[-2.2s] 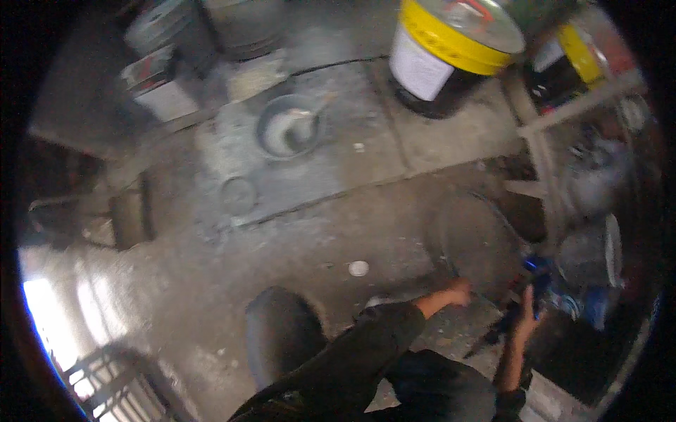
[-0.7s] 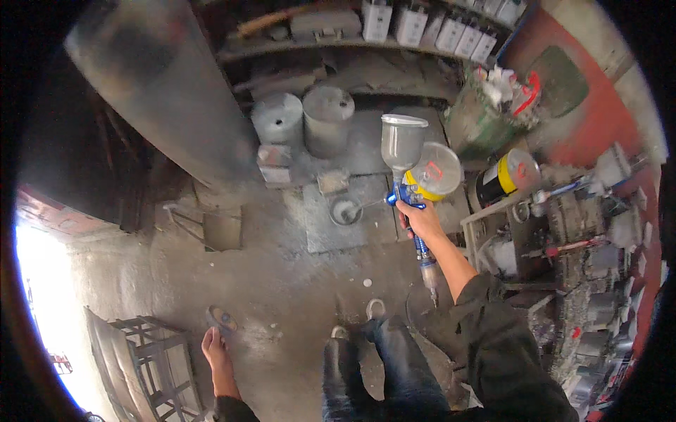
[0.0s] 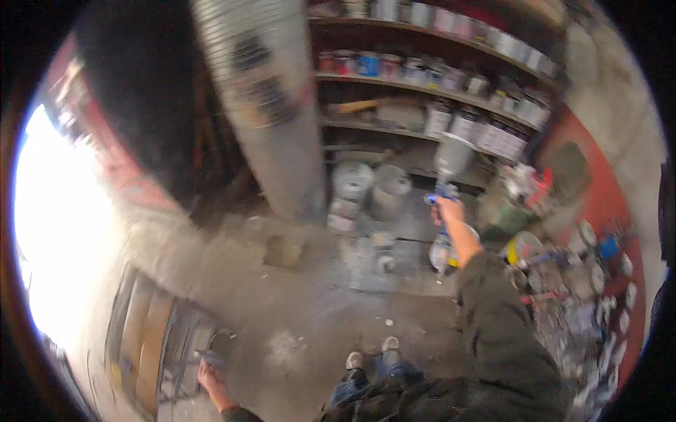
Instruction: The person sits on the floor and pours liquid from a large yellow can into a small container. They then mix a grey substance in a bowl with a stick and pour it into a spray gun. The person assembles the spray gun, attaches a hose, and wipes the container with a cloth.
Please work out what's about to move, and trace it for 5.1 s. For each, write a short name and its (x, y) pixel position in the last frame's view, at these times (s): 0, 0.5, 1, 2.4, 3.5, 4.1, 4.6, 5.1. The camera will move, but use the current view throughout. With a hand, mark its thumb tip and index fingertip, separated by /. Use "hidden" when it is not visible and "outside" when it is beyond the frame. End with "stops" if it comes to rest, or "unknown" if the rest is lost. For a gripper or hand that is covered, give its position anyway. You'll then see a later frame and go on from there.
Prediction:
blue spray gun with grey cup: (444, 192) (443, 213) (473, 239) (560, 342) (566, 335) stops
round grey cup lid: (211, 359) (190, 382) hidden (603, 205) (570, 371) (568, 413) outside outside
left hand: (204, 360)/(208, 359) (186, 393)/(185, 388) (254, 234)/(253, 227) (601, 206)/(600, 206) (572, 372)/(572, 369) (570, 411)/(568, 410) outside outside
right hand: (436, 197)/(436, 202) (437, 213)/(433, 220) (456, 239)/(451, 242) (532, 339)/(544, 349) outside outside outside outside

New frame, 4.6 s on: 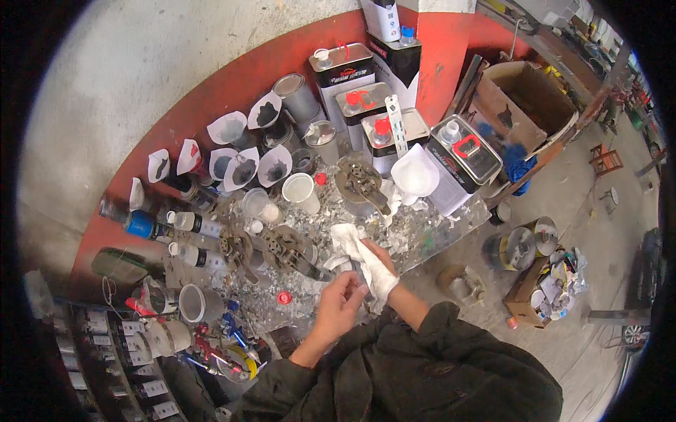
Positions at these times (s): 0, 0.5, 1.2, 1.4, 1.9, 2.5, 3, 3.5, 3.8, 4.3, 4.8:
round grey cup lid: (357, 274) (361, 266) (378, 276) (372, 268) (359, 265) (378, 274) (363, 263) (359, 263) (353, 278) (344, 277) (339, 283)
white cloth: (362, 258) (379, 265) (401, 268) (394, 267) (382, 279) (395, 284) (385, 304) (383, 255) (372, 262) (376, 248) (356, 254)
left hand: (365, 289)/(361, 286) (374, 295)/(370, 287) (395, 304)/(387, 297) (370, 270)/(370, 272) (350, 274)/(349, 264) (380, 299)/(374, 288) (381, 290)/(374, 279) (379, 292)/(381, 281) (328, 276)/(331, 261) (311, 275)/(340, 255) (306, 273)/(334, 255)
right hand: (356, 246)/(348, 241) (379, 245)/(365, 241) (386, 253)/(369, 246) (385, 256)/(379, 240) (364, 250)/(359, 249) (371, 248)/(355, 251) (375, 264)/(364, 266) (381, 248)/(371, 253) (372, 252)/(363, 261) (394, 240)/(385, 239) (349, 275)/(337, 263)

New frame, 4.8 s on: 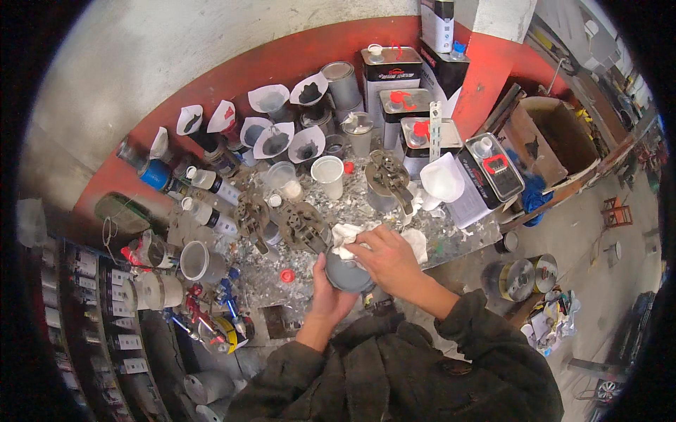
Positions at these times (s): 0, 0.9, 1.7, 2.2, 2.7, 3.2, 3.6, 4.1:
round grey cup lid: (350, 268) (342, 261) (318, 277) (286, 304) (132, 264) (112, 225) (104, 230) (104, 230)
white cloth: (375, 241) (360, 280) (341, 273) (347, 313) (312, 290) (348, 305) (354, 306) (354, 289)
left hand: (318, 253)/(349, 241) (343, 271)/(342, 240) (294, 272)/(308, 245) (304, 327)/(290, 289) (117, 276)/(121, 265) (101, 232)/(102, 233) (161, 302)/(156, 297) (238, 293)/(233, 289)
right hand: (361, 262)/(353, 248) (355, 259)/(357, 251) (346, 287)/(337, 271) (328, 290)/(312, 281) (310, 255)/(295, 244) (347, 266)/(338, 258) (355, 263)/(343, 256) (361, 254)/(344, 249)

